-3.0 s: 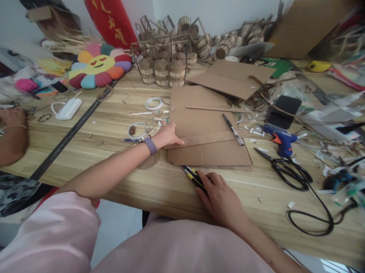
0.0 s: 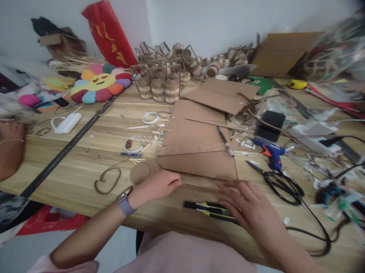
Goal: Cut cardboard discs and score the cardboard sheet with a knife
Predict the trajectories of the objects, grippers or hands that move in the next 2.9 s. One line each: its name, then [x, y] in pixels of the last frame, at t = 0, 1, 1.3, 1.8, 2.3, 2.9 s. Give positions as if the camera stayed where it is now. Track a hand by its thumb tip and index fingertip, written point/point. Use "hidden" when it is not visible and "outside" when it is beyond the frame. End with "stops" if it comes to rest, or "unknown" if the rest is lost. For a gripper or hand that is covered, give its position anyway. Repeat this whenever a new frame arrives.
large brown cardboard sheet: [196, 139] [196, 139] [196, 139] [198, 140] [202, 136] [204, 134]
narrow cardboard strip: [200, 183] [201, 156] [206, 149] [214, 142] stops
left hand: [179, 182]/[177, 191] [166, 169]/[170, 165] [172, 169]/[172, 166] [168, 147]/[164, 143] [172, 137]/[172, 141] [174, 133]/[176, 136]
right hand: [220, 200]/[215, 186] [228, 176]/[224, 168] [227, 172]/[222, 164] [235, 154]/[235, 152] [241, 150]/[235, 151] [247, 148]/[240, 146]

